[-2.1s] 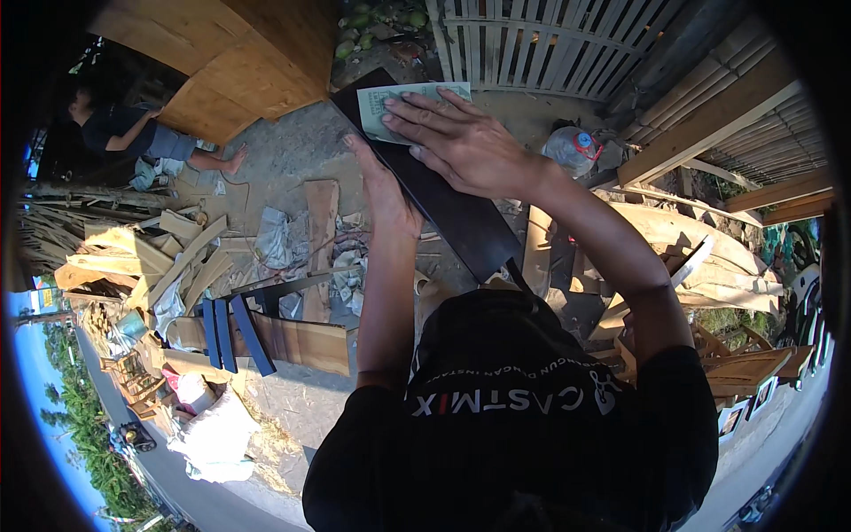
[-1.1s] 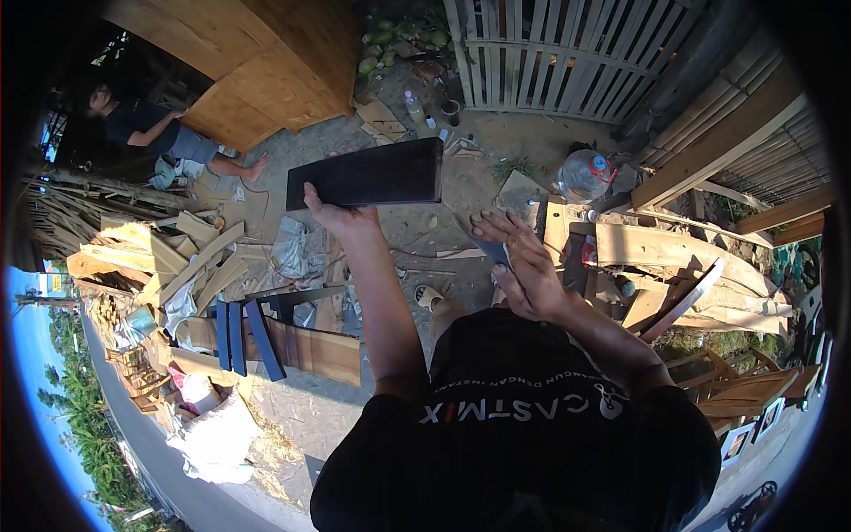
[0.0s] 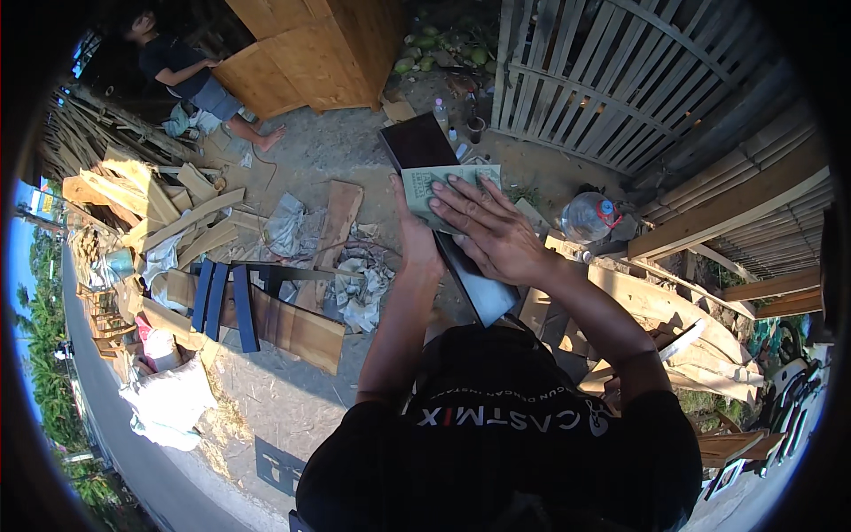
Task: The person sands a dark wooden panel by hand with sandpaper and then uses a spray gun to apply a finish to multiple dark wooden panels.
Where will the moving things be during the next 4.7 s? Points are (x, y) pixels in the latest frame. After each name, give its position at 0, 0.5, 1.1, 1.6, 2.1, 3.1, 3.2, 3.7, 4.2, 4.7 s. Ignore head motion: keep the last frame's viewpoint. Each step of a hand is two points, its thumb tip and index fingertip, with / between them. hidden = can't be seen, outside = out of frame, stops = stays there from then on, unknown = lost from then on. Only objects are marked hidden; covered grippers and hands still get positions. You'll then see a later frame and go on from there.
wide dark wooden panel: (449, 226) (433, 228) (476, 261) (489, 239) (491, 264) (473, 215) (459, 217) (295, 304) (278, 328) (283, 327)
sandpaper sheet: (448, 194) (532, 186) (496, 205) (537, 188) (507, 221) (527, 172) (512, 168) (536, 223) (504, 237) (449, 227)
left hand: (388, 181)/(438, 167) (395, 176)/(447, 178) (439, 176)/(477, 187) (463, 171)/(473, 168) (459, 197)/(485, 198) (469, 230)/(465, 195) (457, 238)/(449, 202) (257, 320)/(263, 308) (276, 359)/(278, 351) (286, 356)/(301, 354)
right hand: (460, 240)/(435, 205) (531, 227)/(522, 193) (507, 263)/(477, 219) (532, 240)/(518, 191) (501, 252)/(490, 211) (541, 224)/(523, 183) (536, 212)/(519, 170) (541, 232)/(546, 238) (503, 237)/(513, 241) (449, 225)/(459, 230)

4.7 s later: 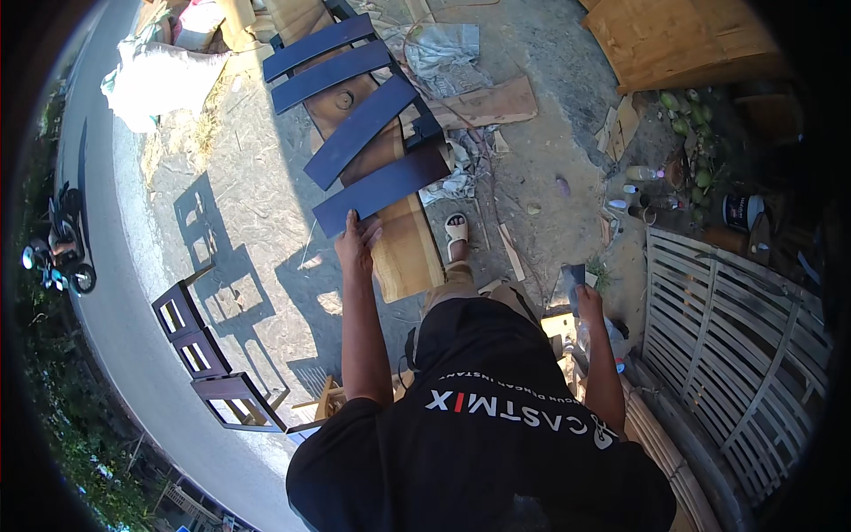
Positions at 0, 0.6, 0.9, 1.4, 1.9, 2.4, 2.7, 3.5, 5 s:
sandpaper sheet: (574, 285) (596, 304) (537, 393) (522, 411) (508, 417) (515, 421) (515, 421) (515, 421) hidden
spray gun with paint cup: hidden hidden (526, 392) (526, 392) (526, 392) (526, 392) (527, 388) (600, 386) (683, 318)
round paint cup lid: hidden hidden (525, 403) (525, 403) (525, 403) (525, 403) (524, 403) (618, 394) (748, 362)
left hand: (349, 210)/(361, 216) (497, 197)/(489, 211) (521, 266)/(516, 262) (450, 309)/(460, 275) (462, 312)/(472, 277) (473, 320)/(485, 288) (467, 317)/(479, 283) (585, 378)/(616, 366) (653, 290)/(670, 247)
right hand: (577, 285)/(575, 294) (597, 312)/(590, 306) (533, 395)/(530, 389) (515, 412)/(511, 409) (502, 420)/(501, 418) (517, 373)/(509, 370) (532, 372)/(526, 368) (564, 356)/(564, 358) (670, 313)/(704, 280)

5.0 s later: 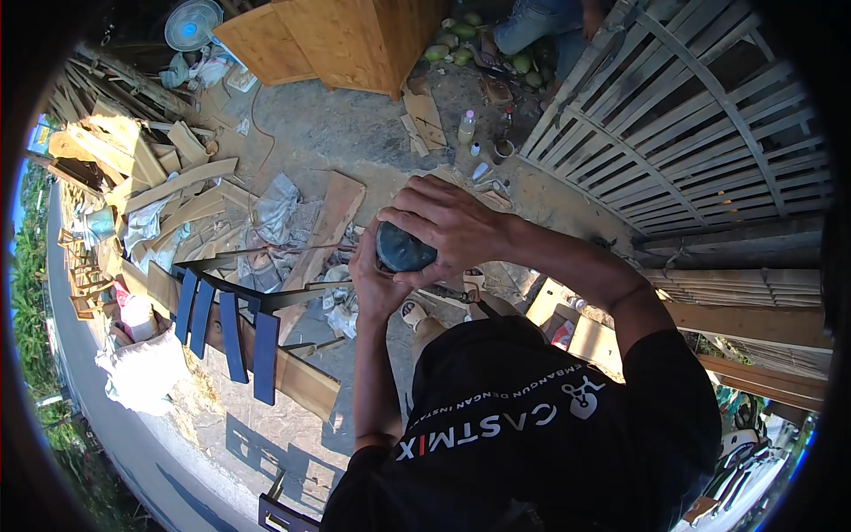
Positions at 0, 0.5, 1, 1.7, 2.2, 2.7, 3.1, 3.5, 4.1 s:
spray gun with paint cup: (415, 266) (369, 251) (357, 258) (212, 276) (163, 218) (164, 212) (174, 246) (146, 234) (140, 251)
round paint cup lid: (403, 245) (401, 182) (322, 244) (197, 265) (149, 212) (148, 218) (143, 250) (120, 234) (127, 265)
left hand: (421, 259)/(385, 216) (408, 256)/(367, 204) (405, 239)/(352, 203) (278, 245)/(230, 243) (191, 199)/(165, 214) (233, 172)/(234, 171) (235, 197)/(234, 198) (205, 195)/(207, 195) (179, 234)/(180, 241)
right hand: (404, 277)/(388, 215) (434, 200)/(426, 134) (388, 244)/(341, 223) (262, 256)/(221, 234) (228, 228)/(229, 226) (207, 198)/(211, 201) (208, 228)/(218, 228) (178, 222)/(189, 223) (161, 233)/(166, 239)

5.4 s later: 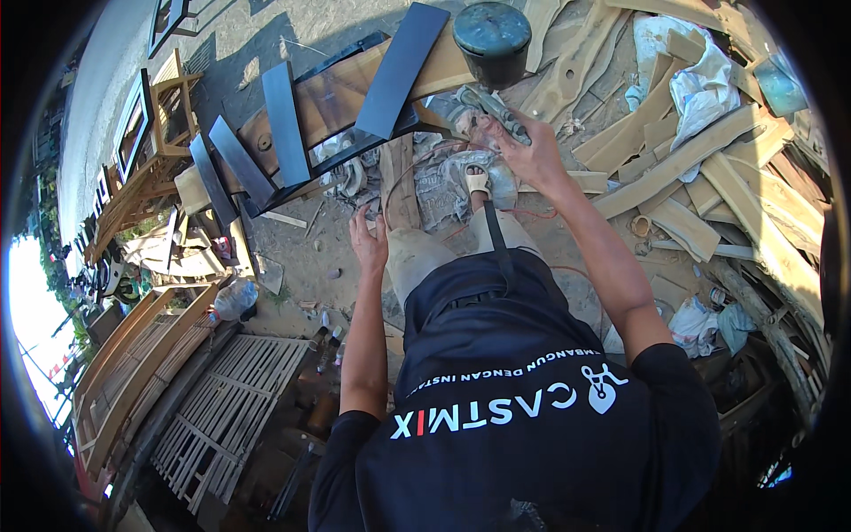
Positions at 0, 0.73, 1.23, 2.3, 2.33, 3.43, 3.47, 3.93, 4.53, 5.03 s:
spray gun with paint cup: (493, 84) (475, 75) (501, 32) (499, 3) (503, 1) (466, 33) (472, 26) (422, 84) (466, 10) (458, 64)
round paint cup lid: (492, 29) (464, 16) hidden hidden hidden hidden hidden (415, 18) (437, 7) outside
left hand: (380, 217)/(368, 205) (392, 269)/(379, 262) (384, 264)/(371, 256) (391, 281)/(380, 274) (389, 280)/(378, 273) (315, 265)/(309, 257) (316, 266)/(310, 258) (334, 264)/(327, 256) (343, 264)/(334, 257) (343, 264)/(335, 257)
right hand: (483, 125)/(488, 117) (461, 117)/(478, 117) (484, 66)/(507, 69) (475, 38)/(509, 50) (477, 36)/(512, 50) (434, 65)/(468, 86) (437, 54)/(473, 77) (401, 125)/(434, 128) (439, 45)/(476, 57) (437, 106)/(468, 107)

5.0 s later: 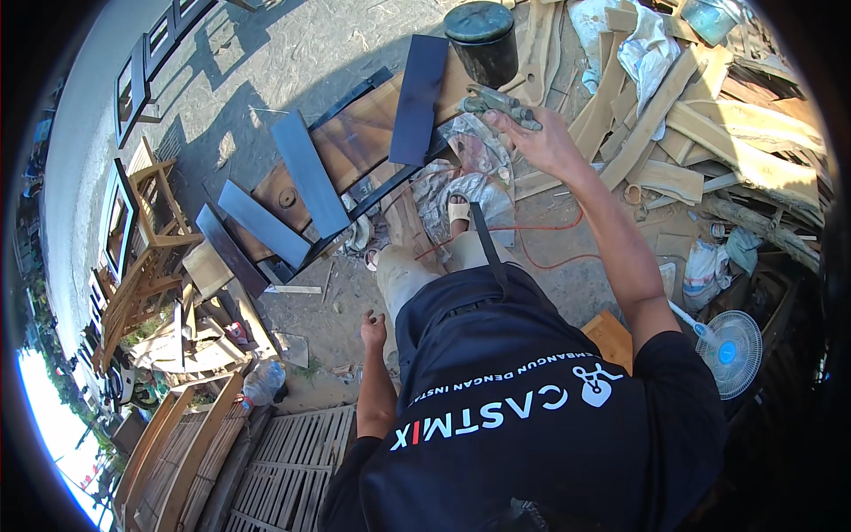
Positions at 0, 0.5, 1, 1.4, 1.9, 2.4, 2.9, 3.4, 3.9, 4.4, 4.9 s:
spray gun with paint cup: (491, 81) (438, 197) (417, 215) (433, 153) (500, 80) (502, 87) (495, 88) (489, 13) outside outside outside
round paint cup lid: (479, 23) (437, 150) (430, 165) (434, 93) (489, 24) (487, 38) (470, 44) outside outside outside outside
left hand: (381, 313)/(370, 309) (346, 307)/(337, 297) (309, 323)/(302, 313) (318, 317)/(311, 308) (378, 320)/(366, 313) (397, 298)/(383, 292) (409, 290)/(396, 285) (442, 264)/(427, 264) (544, 227)/(528, 235) (578, 212)/(567, 223) (614, 122)/(607, 139)
right hand: (487, 120)/(502, 119) (421, 240)/(439, 234) (388, 246)/(416, 235) (403, 187)/(433, 179) (491, 118)/(502, 112) (506, 123)/(507, 120) (507, 122)/(509, 119) (506, 40)/(514, 49) (486, 7)/(489, 18) outside outside

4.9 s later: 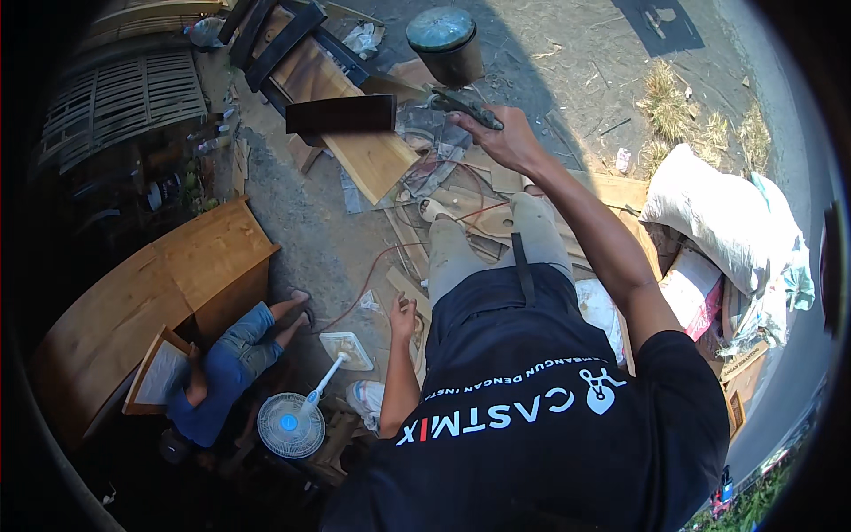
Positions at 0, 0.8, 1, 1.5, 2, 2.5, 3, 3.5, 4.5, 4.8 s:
spray gun with paint cup: (456, 82) (350, 79) (401, 84) (270, 105) (301, 94) (275, 67) (406, 47) (310, 42) (345, 49) (370, 51)
round paint cup lid: (440, 29) (299, 59) (348, 55) (300, 63) (259, 73) (232, 55) (359, 57) (267, 50) (295, 65) (327, 72)
left hand: (413, 299)/(402, 292) (426, 319)/(405, 264) outside (232, 486)/(240, 476) (277, 282)/(286, 273) (349, 194)/(355, 189) (483, 158)/(484, 156) (593, 226)/(596, 227) (584, 212)/(586, 213) (584, 200)/(588, 202)
right hand: (453, 122)/(463, 122) (370, 116)/(394, 106) (416, 125)/(443, 117) (286, 136)/(314, 119) (312, 128)/(355, 118) (296, 85)/(327, 76) (437, 37)/(438, 38) (336, 39)/(349, 41) (370, 39)/(387, 41) (403, 36)/(413, 36)

